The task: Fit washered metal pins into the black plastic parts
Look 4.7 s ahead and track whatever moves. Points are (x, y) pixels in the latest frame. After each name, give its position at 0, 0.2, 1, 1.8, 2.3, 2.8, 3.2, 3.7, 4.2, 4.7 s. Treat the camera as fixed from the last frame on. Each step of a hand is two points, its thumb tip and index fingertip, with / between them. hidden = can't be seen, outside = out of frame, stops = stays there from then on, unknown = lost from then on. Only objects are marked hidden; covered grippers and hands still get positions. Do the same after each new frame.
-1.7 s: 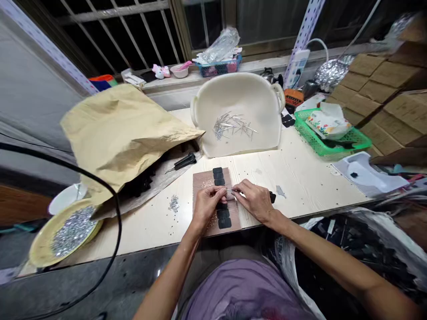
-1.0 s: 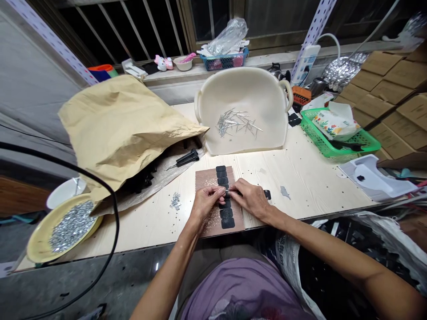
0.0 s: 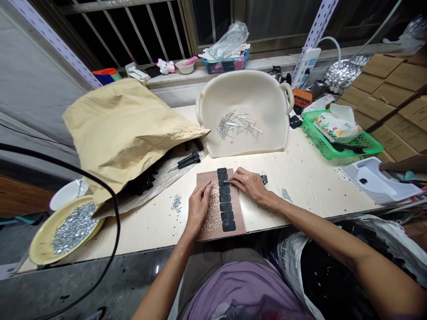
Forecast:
black plastic part with metal pin: (264, 180) (259, 176) (254, 179) (252, 168) (286, 189) hidden hidden hidden hidden hidden
black plastic part with metal pin: (187, 159) (187, 159) (187, 159) (187, 159) (187, 159) (187, 159) (187, 159) (187, 159) (181, 168) (183, 155)
left hand: (212, 187)/(212, 181) (210, 190)/(212, 183) (205, 188)/(207, 181) (204, 188)/(206, 182) (204, 191)/(208, 185) (204, 195)/(210, 188) (203, 196)/(210, 190) (207, 194)/(210, 187) (187, 199)/(192, 192) unknown
right hand: (231, 180)/(231, 180) (231, 185)/(231, 188) (227, 189)/(228, 194) (224, 175)/(224, 176) (251, 205)/(252, 207) (244, 199)/(239, 199) (178, 170)/(173, 166) (220, 134)/(217, 133) (180, 165)/(175, 167) (182, 158)/(178, 157)

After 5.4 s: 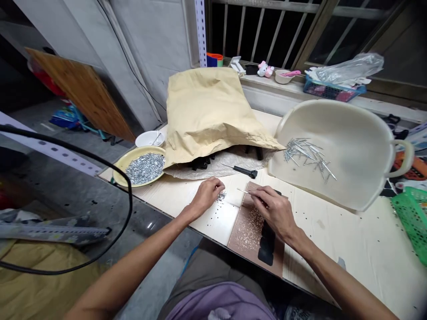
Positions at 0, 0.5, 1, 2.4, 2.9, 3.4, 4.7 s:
black plastic part with metal pin: (276, 193) (278, 193) (280, 194) hidden (318, 238) (320, 236) (322, 211)
left hand: (224, 189)/(224, 192) (227, 178)/(226, 181) (236, 182)/(234, 184) (276, 204)/(268, 207) (276, 204)/(267, 207) (280, 206)/(270, 209) (263, 199)/(262, 194)
right hand: (258, 199)/(252, 194) (247, 184)/(241, 181) (251, 193)/(246, 189) (282, 213)/(276, 212) (280, 213)/(277, 212) (282, 213)/(279, 213) (288, 202)/(284, 203)

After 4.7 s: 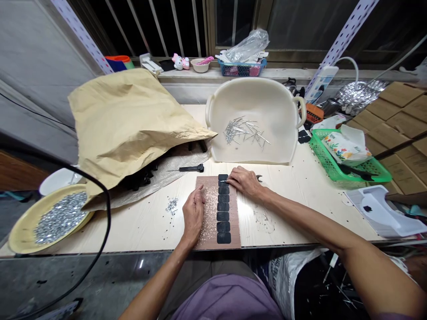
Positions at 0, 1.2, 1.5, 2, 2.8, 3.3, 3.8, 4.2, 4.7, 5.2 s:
black plastic part with metal pin: (191, 169) (191, 169) (187, 171) (181, 173) (238, 210) (256, 215) (262, 217) (261, 214) stops
left hand: (201, 193)/(204, 187) (201, 196)/(206, 190) (169, 208)/(173, 201) (162, 216)/(168, 211) (176, 206)/(180, 203) (194, 208)/(194, 206) (206, 206)/(207, 204) (209, 203)/(210, 206) (211, 202)/(212, 205) (216, 201)/(217, 206)
right hand: (228, 184)/(229, 185) (263, 220)/(258, 215) (177, 180)/(176, 176) (177, 173)/(179, 174) (196, 207)/(192, 204) (213, 211)/(211, 207) (220, 211)/(219, 208) (220, 208)/(222, 207) (221, 206)/(221, 204) (223, 206)/(222, 205)

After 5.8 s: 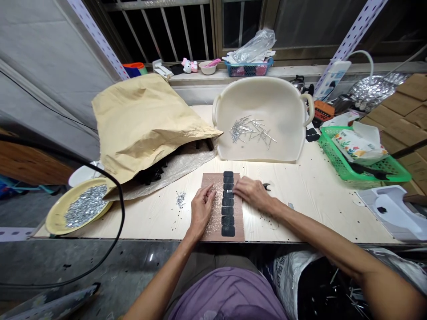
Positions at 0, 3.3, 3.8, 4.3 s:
left hand: (215, 191)/(215, 183) (144, 131)/(142, 126) unknown

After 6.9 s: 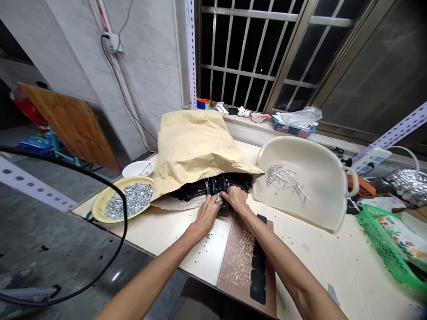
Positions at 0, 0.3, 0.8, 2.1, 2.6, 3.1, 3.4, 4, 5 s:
bunch of black plastic parts: (220, 201) (218, 192) (219, 209) (231, 186) (245, 192) (247, 195) (242, 193) (228, 190) (240, 198)
thin metal pin: hidden hidden hidden hidden hidden hidden hidden (280, 172) (250, 183)
left hand: (218, 207)/(223, 208) (220, 198)/(221, 198) (228, 198)/(226, 194) (244, 190)/(241, 192) (256, 199)/(255, 200) (260, 199)/(255, 192) (254, 195)/(249, 195) (242, 193)/(236, 191) (250, 202)/(243, 195)
right hand: (223, 192)/(228, 196) (239, 182)/(240, 186) (224, 205)/(218, 198) (275, 179)/(273, 184) (255, 173)/(249, 167) (258, 190)/(257, 180) (268, 180)/(263, 182) (278, 176)/(281, 164) (257, 189)/(251, 184)

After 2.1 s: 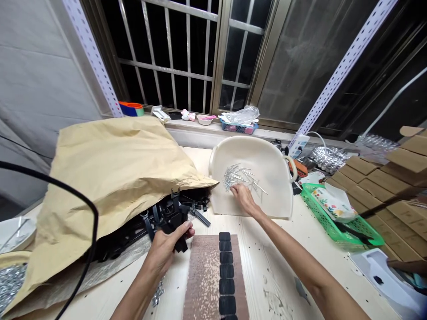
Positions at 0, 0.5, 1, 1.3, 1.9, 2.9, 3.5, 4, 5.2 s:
bunch of black plastic parts: (175, 222) (194, 224) (197, 229) (191, 228) (174, 227) (194, 230) (173, 218) (188, 218) (167, 224)
thin metal pin: hidden hidden hidden hidden (234, 180) (196, 213) (182, 196) (195, 195) (176, 201)
left hand: (193, 222)/(192, 223) (209, 232)/(209, 231) (212, 231)/(209, 218) (205, 227)/(203, 225) (193, 225)/(187, 223) (206, 232)/(198, 223) (189, 219)/(186, 220) (205, 222)/(200, 223) (184, 222)/(182, 224)
right hand: (231, 188)/(231, 193) (202, 195)/(198, 186) (208, 220)/(206, 204) (223, 194)/(220, 196) (233, 185)/(234, 171) (206, 218)/(197, 215) (239, 181)/(237, 183) (221, 200)/(218, 202) (228, 180)/(230, 170)

